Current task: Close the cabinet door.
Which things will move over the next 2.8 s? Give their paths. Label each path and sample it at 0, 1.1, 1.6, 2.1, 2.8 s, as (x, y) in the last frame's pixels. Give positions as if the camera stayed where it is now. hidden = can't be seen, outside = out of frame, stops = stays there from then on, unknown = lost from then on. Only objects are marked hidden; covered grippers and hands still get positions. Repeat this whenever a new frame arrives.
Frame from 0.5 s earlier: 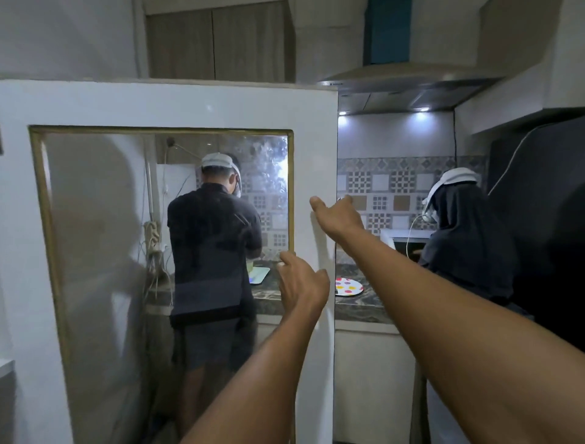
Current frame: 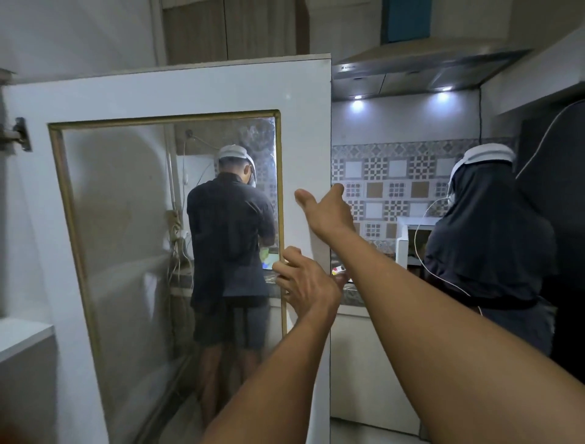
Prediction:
wood-framed glass cabinet door: (178, 265) hidden hidden outside outside

